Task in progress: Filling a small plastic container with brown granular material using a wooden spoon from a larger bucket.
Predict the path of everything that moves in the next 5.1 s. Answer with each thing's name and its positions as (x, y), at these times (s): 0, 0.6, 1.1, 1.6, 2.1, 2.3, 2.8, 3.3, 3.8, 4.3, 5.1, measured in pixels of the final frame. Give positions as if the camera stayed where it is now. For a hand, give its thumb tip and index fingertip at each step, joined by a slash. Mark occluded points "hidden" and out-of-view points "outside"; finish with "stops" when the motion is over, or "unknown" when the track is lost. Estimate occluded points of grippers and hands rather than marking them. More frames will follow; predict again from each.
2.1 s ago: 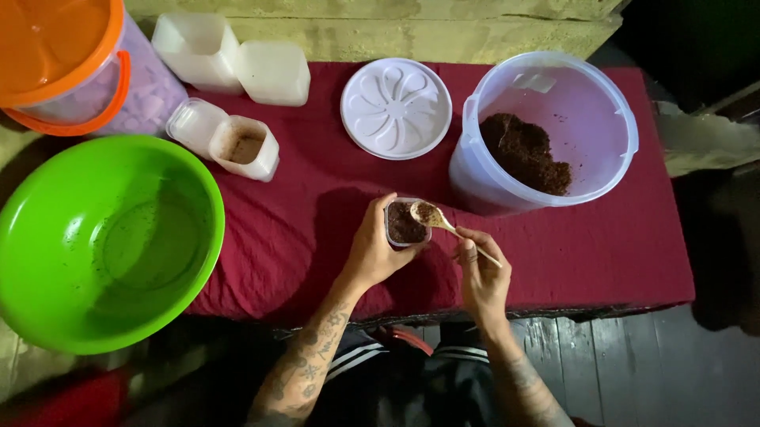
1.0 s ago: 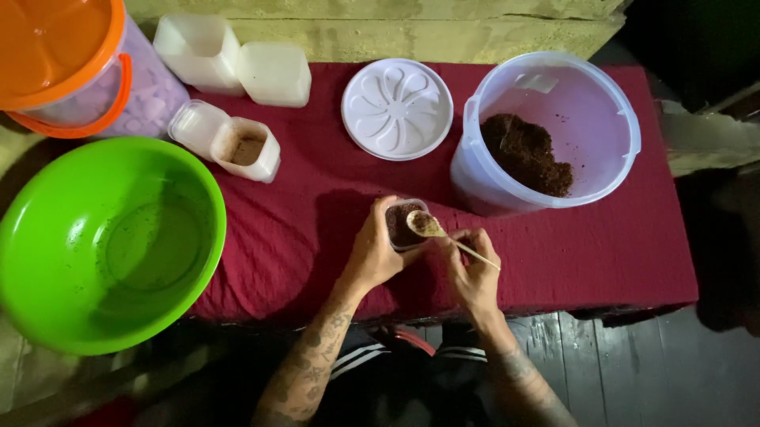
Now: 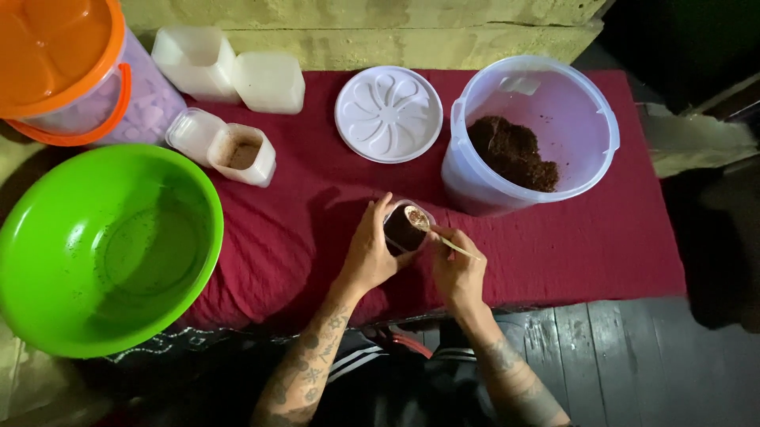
small clear square plastic container: (406, 227) (406, 228) (406, 226) (407, 226) (407, 226) (408, 226) (460, 236) (517, 213) (516, 231) (519, 281) (510, 296)
wooden spoon: (439, 237) (432, 235) (439, 233) (437, 233) (429, 240) (432, 242) (552, 253) (622, 253) (633, 235) (610, 180) (563, 193)
translucent lavender bucket: (530, 138) (530, 138) (530, 138) (530, 138) (530, 138) (530, 138) (530, 138) (530, 138) (530, 138) (556, 178) (561, 196)
left hand: (417, 252)/(392, 193) (426, 253)/(392, 192) (416, 253)/(388, 195) (412, 256)/(392, 189) (416, 256)/(390, 194) (422, 249)/(388, 198) (465, 261)/(451, 206) (516, 256)/(520, 183) (515, 268)/(521, 201) (516, 327)/(526, 251) (503, 337)/(519, 267)
right hand: (432, 234)/(434, 230) (425, 232)/(427, 232) (435, 232)/(436, 229) (435, 232)/(436, 231) (422, 237)/(421, 236) (428, 238)/(424, 236) (560, 250)/(543, 246) (621, 246)/(616, 242) (636, 232)/(644, 233) (608, 183)/(606, 176) (565, 192)/(547, 190)

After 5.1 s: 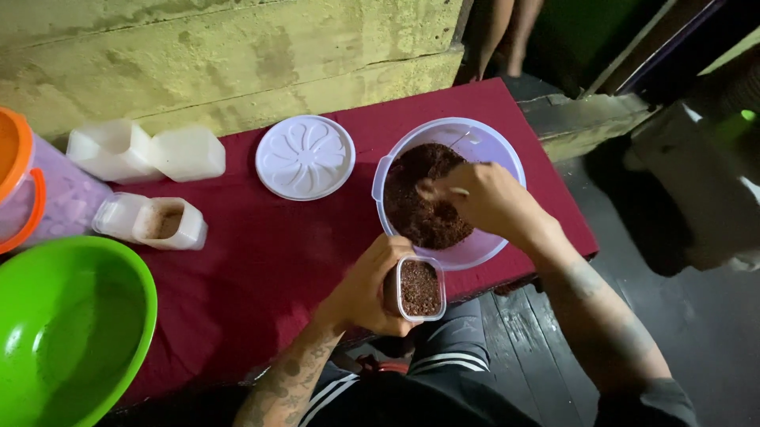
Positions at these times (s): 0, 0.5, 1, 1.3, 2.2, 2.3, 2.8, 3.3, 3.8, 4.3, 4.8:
small clear square plastic container: (417, 289) (410, 284) (419, 292) (418, 292) (415, 213) (400, 225) (312, 253) (319, 253) stops
wooden spoon: (444, 191) (428, 201) (435, 204) (440, 199) (493, 165) (475, 180) (348, 261) (357, 265) (344, 252) (340, 239) (352, 236)
translucent lavender bucket: (450, 193) (450, 193) (458, 199) (456, 199) (459, 160) stops
left hand: (420, 327)/(416, 262) (414, 324)/(412, 261) (421, 335)/(419, 269) (420, 337)/(418, 266) (422, 245)/(419, 187) (409, 260)/(397, 201) (319, 279)/(290, 235) (330, 274)/(302, 236) (332, 277)/(303, 238) (336, 275)/(303, 236) (337, 275)/(301, 232)
right hand: (444, 189)/(433, 191) (424, 206)/(417, 203) (429, 204)/(427, 200) (429, 206)/(430, 199) (502, 159)/(491, 158) (486, 171)/(475, 171) (349, 264)/(335, 263) (353, 267)/(345, 257) (342, 252)/(349, 248) (341, 235)/(342, 239) (344, 231)/(349, 236)

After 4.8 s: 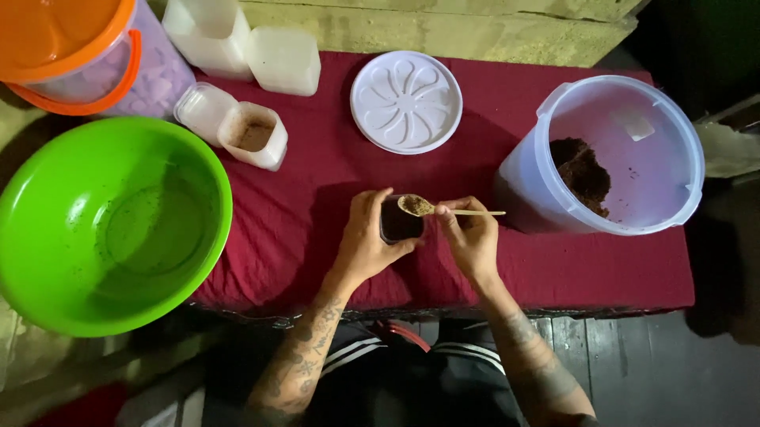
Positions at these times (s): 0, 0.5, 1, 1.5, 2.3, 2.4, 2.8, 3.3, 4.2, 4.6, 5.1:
small clear square plastic container: (401, 218) (399, 220) (403, 227) (409, 236) (422, 229) (421, 230) (419, 231) (419, 229) (491, 339) (505, 347) (548, 318)
wooden spoon: (446, 211) (423, 197) (423, 215) (436, 215) (458, 217) (454, 211) (453, 222) (448, 236) (535, 342) (549, 355) (618, 340)
left hand: (415, 245)/(391, 189) (411, 245)/(393, 188) (405, 264)/(380, 190) (408, 264)/(392, 195) (428, 259)/(407, 188) (419, 261)/(409, 186) (435, 254)/(402, 195) (425, 257)/(404, 202) (521, 358)/(494, 307) (505, 380)/(494, 308) (551, 348)/(557, 280)
right hand: (441, 203)/(441, 209) (418, 196)/(420, 201) (426, 214)/(424, 216) (427, 218)/(426, 218) (451, 216)/(452, 218) (449, 207)/(448, 212) (446, 220)/(449, 224) (443, 235)/(447, 235) (527, 334)/(525, 336) (544, 352)/(534, 346) (616, 331)/(601, 334)

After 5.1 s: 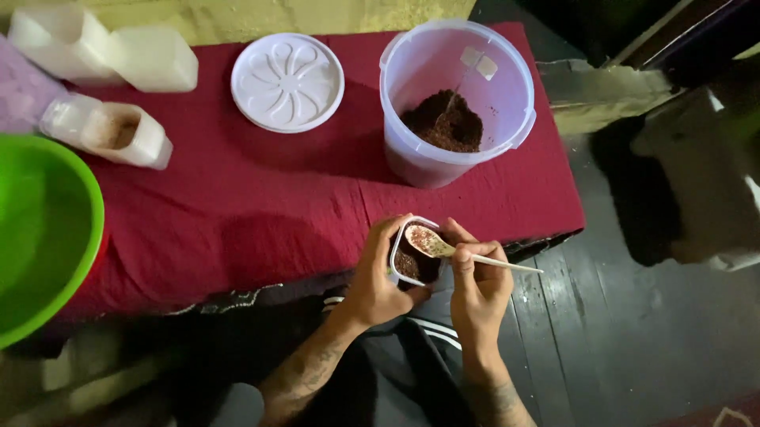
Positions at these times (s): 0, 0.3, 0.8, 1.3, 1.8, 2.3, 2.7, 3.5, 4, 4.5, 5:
small clear square plastic container: (417, 251) (396, 229) (373, 153) (350, 159) (364, 200) (327, 224) (290, 220) stops
wooden spoon: (468, 255) (462, 237) (509, 109) (452, 111) (507, 91) (454, 163) (370, 195) (330, 212) (331, 212) (321, 226) (314, 223)
left hand: (430, 280)/(412, 213) (431, 260)/(409, 188) (381, 198)/(390, 110) (363, 198)/(363, 125) (369, 243)/(372, 161) (344, 256)/(320, 190) (309, 245)/(268, 186) (309, 249)/(269, 183) (306, 251)/(265, 184) (307, 250)/(267, 184) (312, 249)/(267, 184)
right hand: (462, 247)/(457, 254) (453, 231)/(454, 227) (492, 105)/(499, 96) (443, 120)/(438, 121) (505, 82)/(491, 91) (455, 155)/(444, 155) (370, 190)/(368, 190) (321, 212)/(320, 206) (329, 207)/(327, 210) (315, 220)/(313, 221) (317, 222)/(305, 229)

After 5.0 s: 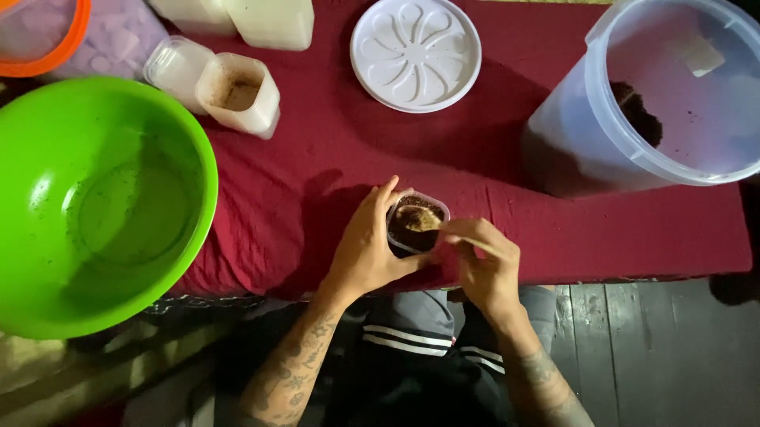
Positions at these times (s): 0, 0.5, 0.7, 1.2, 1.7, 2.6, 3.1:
small clear square plastic container: (417, 223) (416, 222) (416, 222) (416, 223) (412, 213) (408, 212) (411, 205)
wooden spoon: (449, 231) (467, 237) (463, 230) (431, 222) (456, 214) (450, 201) (452, 203)
left hand: (435, 260)/(397, 178) (427, 259)/(395, 179) (434, 258)/(397, 179) (439, 253)/(397, 176) (414, 251)/(394, 177) (411, 239)/(389, 168) (410, 237)/(393, 162)
right hand: (451, 230)/(439, 238) (461, 235)/(455, 228) (467, 228)/(455, 226) (434, 219)/(434, 224) (455, 210)/(454, 217) (453, 196)/(446, 204) (451, 199)/(451, 207)

